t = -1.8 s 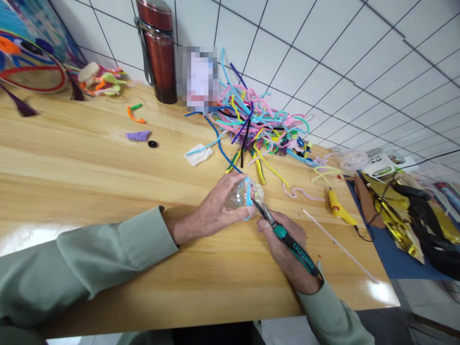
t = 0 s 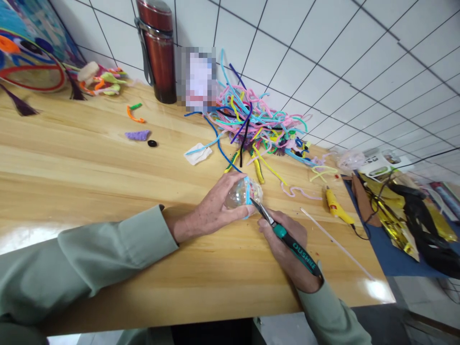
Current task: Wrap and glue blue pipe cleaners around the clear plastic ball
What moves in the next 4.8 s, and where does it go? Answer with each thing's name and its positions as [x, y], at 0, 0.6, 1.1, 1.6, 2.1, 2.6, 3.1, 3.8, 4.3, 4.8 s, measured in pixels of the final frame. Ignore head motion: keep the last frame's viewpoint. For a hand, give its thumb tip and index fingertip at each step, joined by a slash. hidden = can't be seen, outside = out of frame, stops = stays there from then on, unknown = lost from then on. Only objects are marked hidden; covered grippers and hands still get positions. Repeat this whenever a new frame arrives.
clear plastic ball with blue band: [244, 196] [245, 196] [245, 195] [242, 196] [242, 201] [243, 203] [241, 197] [239, 200] [238, 201] [241, 205]
green-handled pliers: [280, 230] [280, 230] [283, 230] [291, 228] [303, 200] [300, 173] [278, 221] [285, 216] [296, 210] [294, 224]
left hand: [250, 209]/[251, 178] [251, 209]/[250, 178] [250, 210]/[251, 179] [247, 207]/[247, 178] [243, 214]/[246, 182] [247, 214]/[247, 185] [247, 207]/[243, 178] [243, 212]/[239, 181] [243, 212]/[238, 181] [244, 219]/[245, 187]
right hand: [263, 219]/[258, 215] [263, 219]/[258, 216] [264, 220]/[258, 216] [270, 216]/[267, 217] [299, 190]/[286, 192] [301, 175]/[290, 170] [283, 217]/[272, 206] [272, 220]/[284, 202] [295, 214]/[288, 212] [289, 226]/[290, 213]

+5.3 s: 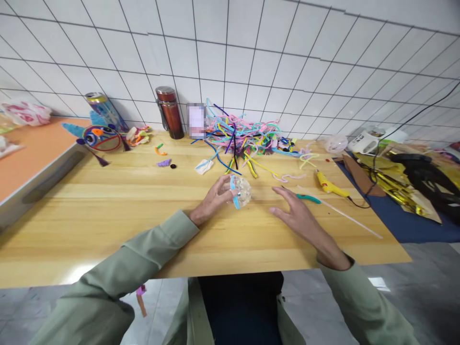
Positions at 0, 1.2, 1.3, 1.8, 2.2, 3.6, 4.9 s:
left hand: [237, 190]/[236, 178] [227, 170]/[241, 180] [227, 170]/[242, 180] [228, 173]/[242, 180] [223, 172]/[243, 185] [244, 202]/[231, 169] [241, 203]/[237, 178]
right hand: [272, 206]/[271, 188] [239, 190]/[240, 173] [239, 191]/[240, 173] [246, 193]/[246, 170] [241, 195]/[240, 173] [246, 192]/[241, 173] [243, 201]/[239, 177]

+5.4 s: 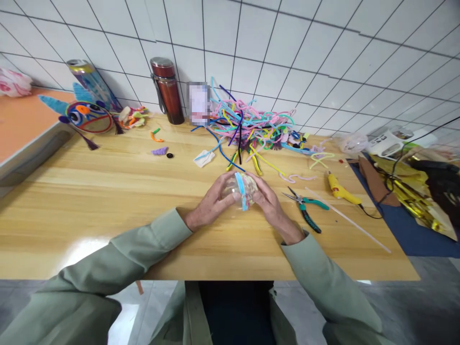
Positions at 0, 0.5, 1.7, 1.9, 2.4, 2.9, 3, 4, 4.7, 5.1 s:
long light blue pipe cleaner: [218, 100] [218, 100] [218, 100] [218, 100] [226, 90] [242, 33] [255, 9] [283, 117] [281, 129] [278, 141]
right hand: [252, 194]/[244, 173] [246, 199]/[246, 172] [259, 111]/[255, 111] [235, 103]/[233, 105] [229, 97]/[228, 101] [238, 47]/[244, 53] [247, 28]/[254, 38] [292, 103]/[299, 121] [248, 162]/[252, 173] [249, 167]/[254, 179]

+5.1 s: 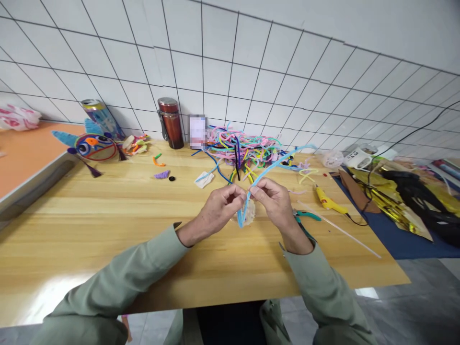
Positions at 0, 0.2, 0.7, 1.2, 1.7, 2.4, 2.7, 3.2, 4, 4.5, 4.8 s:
long light blue pipe cleaner: [272, 167] [278, 166] [266, 173] [265, 167] [281, 176] [266, 167] [236, 152] [241, 163] [242, 152] [237, 156] [245, 169]
left hand: [246, 198]/[242, 205] [243, 198]/[239, 202] [245, 201]/[243, 205] [248, 205]/[245, 209] [238, 199]/[237, 201] [244, 210]/[240, 213] [240, 198]/[236, 203] [233, 194]/[232, 200] [239, 196]/[237, 199] [225, 180]/[224, 182] [238, 191]/[234, 197]
right hand: [249, 188]/[254, 197] [249, 190]/[253, 199] [249, 189]/[254, 199] [248, 191]/[255, 201] [260, 191]/[259, 198] [247, 194]/[253, 200] [244, 196]/[249, 209] [243, 202]/[248, 214] [245, 199]/[248, 212] [247, 203]/[249, 217] [247, 199]/[249, 211]

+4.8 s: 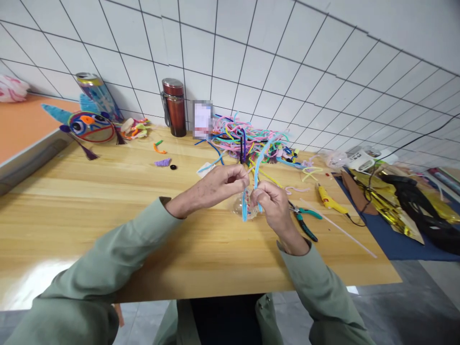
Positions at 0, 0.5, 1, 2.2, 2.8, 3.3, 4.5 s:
long light blue pipe cleaner: [260, 158] [262, 154] [261, 148] [318, 171] [298, 178] [291, 172] [300, 159]
left hand: [247, 183]/[242, 189] [244, 192]/[239, 196] [235, 173]/[228, 179] [244, 198]/[236, 202] [221, 167]/[219, 171] [240, 175]/[241, 177] [249, 195]/[247, 197]
right hand: [254, 192]/[256, 204] [249, 194]/[252, 206] [252, 194]/[254, 207] [257, 185]/[256, 198] [277, 179]/[269, 190] [264, 177]/[262, 191] [257, 182]/[259, 197]

